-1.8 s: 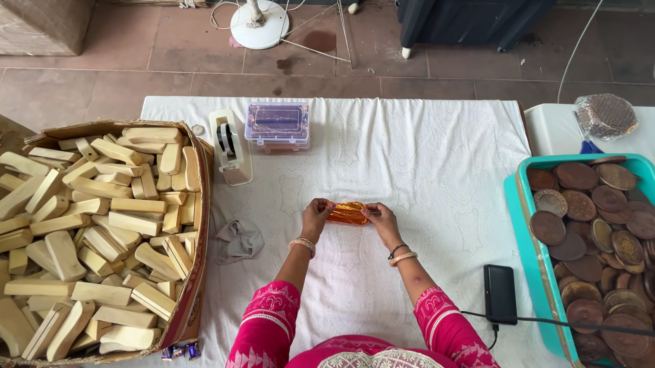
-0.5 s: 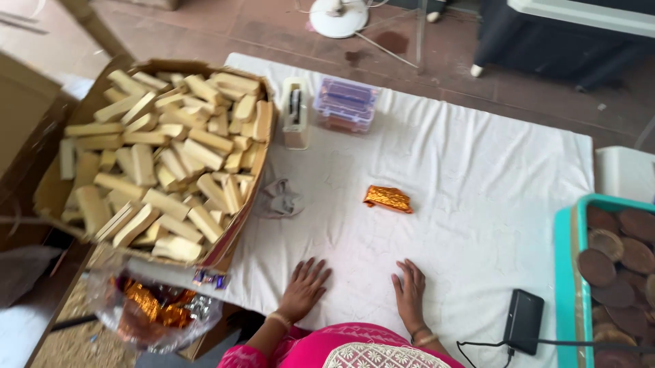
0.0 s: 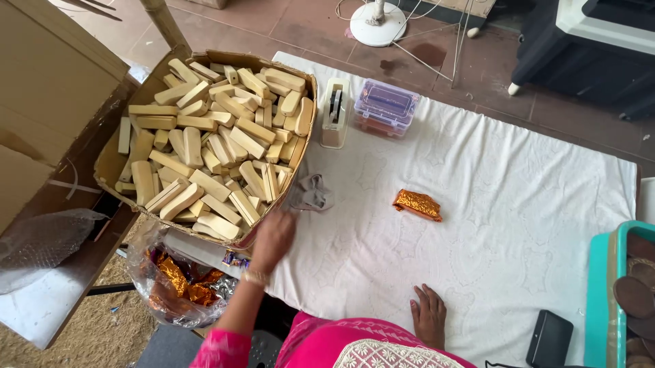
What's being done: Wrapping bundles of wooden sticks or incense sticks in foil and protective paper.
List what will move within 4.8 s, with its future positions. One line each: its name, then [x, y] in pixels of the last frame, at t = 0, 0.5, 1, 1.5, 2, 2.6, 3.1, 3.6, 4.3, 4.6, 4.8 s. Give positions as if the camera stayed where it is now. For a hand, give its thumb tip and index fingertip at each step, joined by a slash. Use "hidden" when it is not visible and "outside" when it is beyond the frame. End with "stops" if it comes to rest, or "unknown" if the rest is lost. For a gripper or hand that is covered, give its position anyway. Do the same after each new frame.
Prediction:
slotted pale wooden block: [270, 182] [270, 174] [260, 171] [303, 233] [369, 226] [374, 218] [386, 229] [381, 220] stops
pale wooden block: [283, 182] [283, 182] [283, 182] [283, 182] [283, 182] [283, 182] [283, 182] [283, 182] [273, 168] [264, 178] [289, 210]
grey-white wiping cloth: [311, 193] [311, 193] [311, 193] [316, 201] [349, 223] [348, 220] [390, 271] [410, 289] [410, 291] [410, 289] [411, 283]
left hand: [293, 221]/[294, 219] [277, 184]/[264, 162] [271, 183]/[259, 168] [294, 229]/[302, 216] [341, 226]/[360, 233] [375, 228]/[368, 223] [386, 228]/[382, 221] [352, 209]/[353, 203] [279, 176]/[275, 161] [258, 166]/[259, 154] [289, 195]/[295, 186]
right hand: [412, 301]/[416, 288] [412, 297]/[417, 286] [361, 249]/[360, 243] [327, 226]/[326, 213] [349, 238]/[347, 223] [378, 241]/[369, 230] [404, 265]/[403, 264] [409, 298]/[418, 285] [408, 298]/[418, 298] [408, 297]/[416, 290] [409, 288]/[414, 284]

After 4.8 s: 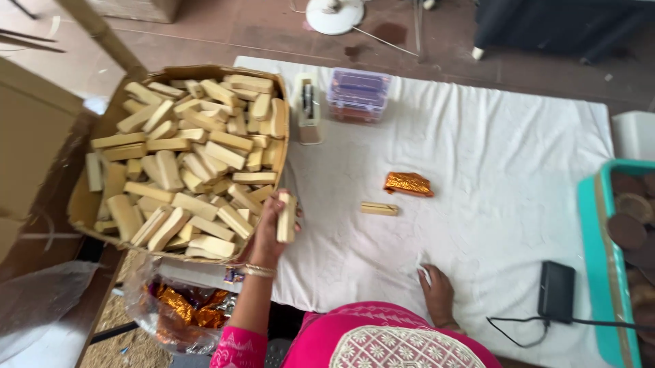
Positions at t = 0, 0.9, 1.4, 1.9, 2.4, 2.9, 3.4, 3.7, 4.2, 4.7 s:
slotted pale wooden block: [379, 209] [379, 209] [379, 209] [379, 209] [391, 206] [380, 208] [386, 205] [412, 217] stops
pale wooden block: [287, 218] [400, 244] [400, 250] [413, 217] [410, 223] stops
grey-white wiping cloth: [421, 266] [389, 222] [407, 263] [432, 268] [428, 265] [429, 266] [426, 265] stops
left hand: [284, 204]/[289, 193] [398, 224]/[401, 223] [413, 248]/[396, 223] [414, 228]/[437, 214] [390, 221]/[389, 197] [374, 215]/[373, 203] [381, 213]/[378, 206] [403, 222]/[403, 212] [403, 226]/[408, 212] [404, 229]/[406, 209]
right hand: [420, 271]/[424, 266] [410, 229]/[398, 219] [408, 250]/[399, 257] [447, 264]/[446, 272] [439, 267]/[446, 274] [440, 267]/[447, 274] [440, 267]/[446, 274] [440, 267]/[446, 272] [439, 267]/[445, 272] [441, 267]/[445, 260]

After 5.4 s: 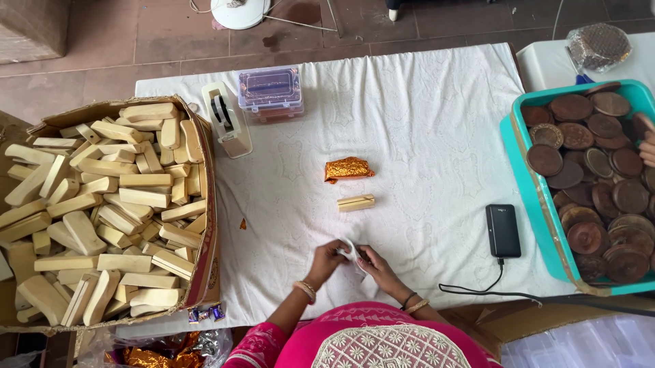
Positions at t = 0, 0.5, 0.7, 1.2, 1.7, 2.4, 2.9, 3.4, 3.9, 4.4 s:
grey-white wiping cloth: [351, 258] [287, 189] [271, 187] stops
bunch of crumpled orange foil sheets: [159, 358] [159, 358] [159, 358] [159, 358] outside outside outside outside outside [128, 361]
left hand: [347, 258]/[350, 251] [287, 200]/[277, 180] [289, 221]/[274, 197] [221, 348]/[216, 341] [177, 364]/[163, 344] [166, 347]/[159, 352] [176, 363]/[176, 367] outside outside [169, 364]/[160, 358]
right hand: [359, 260]/[354, 250] [379, 270]/[375, 266] [379, 267]/[376, 264] [389, 256]/[387, 256] [385, 256]/[383, 252] [372, 264]/[370, 262] stops

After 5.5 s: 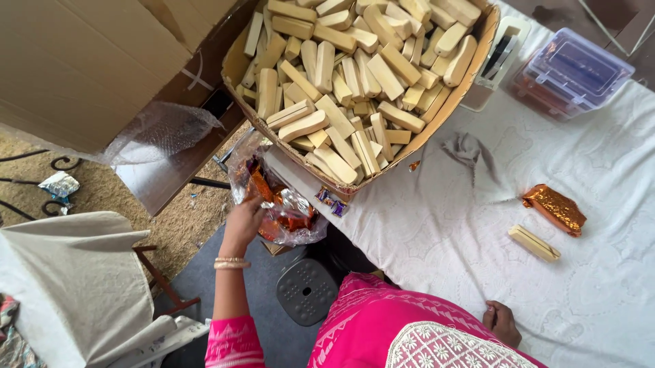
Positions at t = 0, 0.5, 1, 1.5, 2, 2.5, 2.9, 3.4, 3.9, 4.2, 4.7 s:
slotted pale wooden block: [535, 242] [535, 242] [535, 242] [535, 242] [535, 242] [535, 242] [535, 242] [527, 254] [569, 288] [514, 261] [503, 258]
pale wooden block: [532, 247] [532, 247] [532, 247] [532, 247] [532, 247] [532, 247] [532, 247] [522, 259] [560, 289] [508, 263] [498, 261]
silver and orange foil sheet: hidden [300, 211] [270, 207] [397, 264] [488, 278] [488, 268] [470, 269] [471, 267] [496, 264] [487, 262] [489, 266]
bunch of crumpled orange foil sheets: [274, 201] [271, 199] [281, 213] stops
left hand: [265, 207]/[263, 206] [303, 222]/[305, 215] [274, 207]/[274, 204] [388, 256]/[395, 253] [485, 240]/[482, 235] [492, 268]/[503, 252] [458, 288]/[486, 259] [464, 287]/[489, 265] [482, 283]/[517, 271] [476, 282]/[499, 269] [446, 267]/[452, 256]
right hand: [491, 306]/[490, 303] [493, 309]/[493, 304] [492, 311]/[493, 306] [477, 309]/[479, 295] [517, 293]/[520, 285] [510, 288]/[520, 281] [522, 293]/[524, 288] [530, 271]/[540, 254] [560, 298]/[581, 288] [510, 275]/[526, 264] [503, 274]/[517, 259]

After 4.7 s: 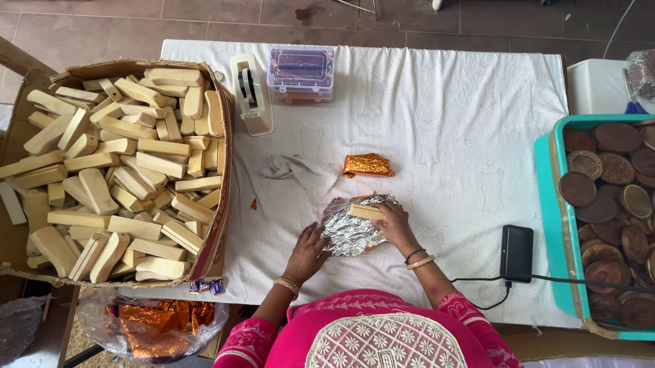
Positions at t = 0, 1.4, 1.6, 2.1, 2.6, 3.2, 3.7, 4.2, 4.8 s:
slotted pale wooden block: [366, 211] [378, 214] [380, 214] [379, 218] [376, 220] [376, 218] [377, 218] [375, 220] [386, 225]
pale wooden block: [365, 215] [376, 218] [378, 219] [377, 223] [374, 225] [376, 222] [377, 225] [375, 227] hidden
silver and orange foil sheet: [356, 226] [381, 228] [381, 229] [379, 229] [375, 228] [377, 229] [377, 229] [374, 231] [375, 237]
left hand: [329, 251]/[328, 239] [353, 228]/[356, 216] [349, 216]/[359, 207] [347, 214]/[357, 204] [335, 211]/[345, 202] [362, 224]/[367, 209] [363, 220]/[365, 209] [361, 200]/[361, 195] [362, 227]/[373, 221]
right hand: [373, 222]/[373, 204] [384, 225]/[388, 208] [384, 227]/[386, 209] [381, 229]/[383, 211] [380, 231]/[379, 213] [379, 228]/[384, 212] [384, 232]/[380, 210] [384, 235]/[381, 212] [382, 232]/[391, 201]

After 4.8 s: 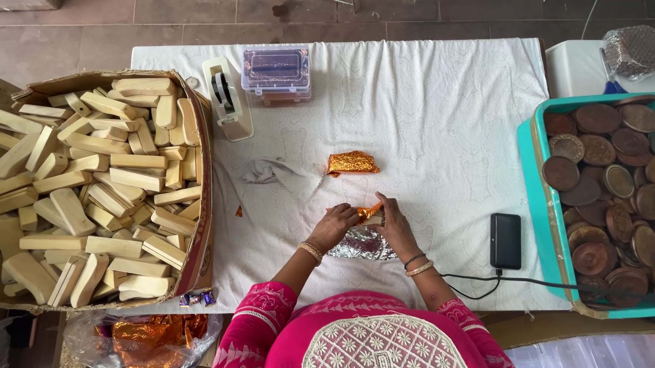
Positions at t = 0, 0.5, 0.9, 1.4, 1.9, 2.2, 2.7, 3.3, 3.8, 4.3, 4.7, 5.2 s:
left hand: [350, 224]/[360, 217] [351, 227]/[356, 224] [336, 226]/[342, 223] [360, 220]/[365, 199] [352, 220]/[367, 200] [345, 219]/[367, 203] [348, 219]/[369, 210] [351, 221]/[363, 203] [347, 226]/[361, 215] [347, 231]/[361, 217] [346, 233]/[363, 225] [349, 242]/[362, 233]
right hand: [370, 228]/[377, 195] [380, 226]/[379, 216] [379, 224]/[379, 218] [382, 223]/[379, 218] [391, 209]/[391, 201] [371, 226]/[369, 203] [372, 227]/[370, 204] [372, 228]/[371, 206] [377, 231]/[373, 215] [377, 230]/[372, 215] [379, 232]/[372, 221] [375, 252]/[377, 241]

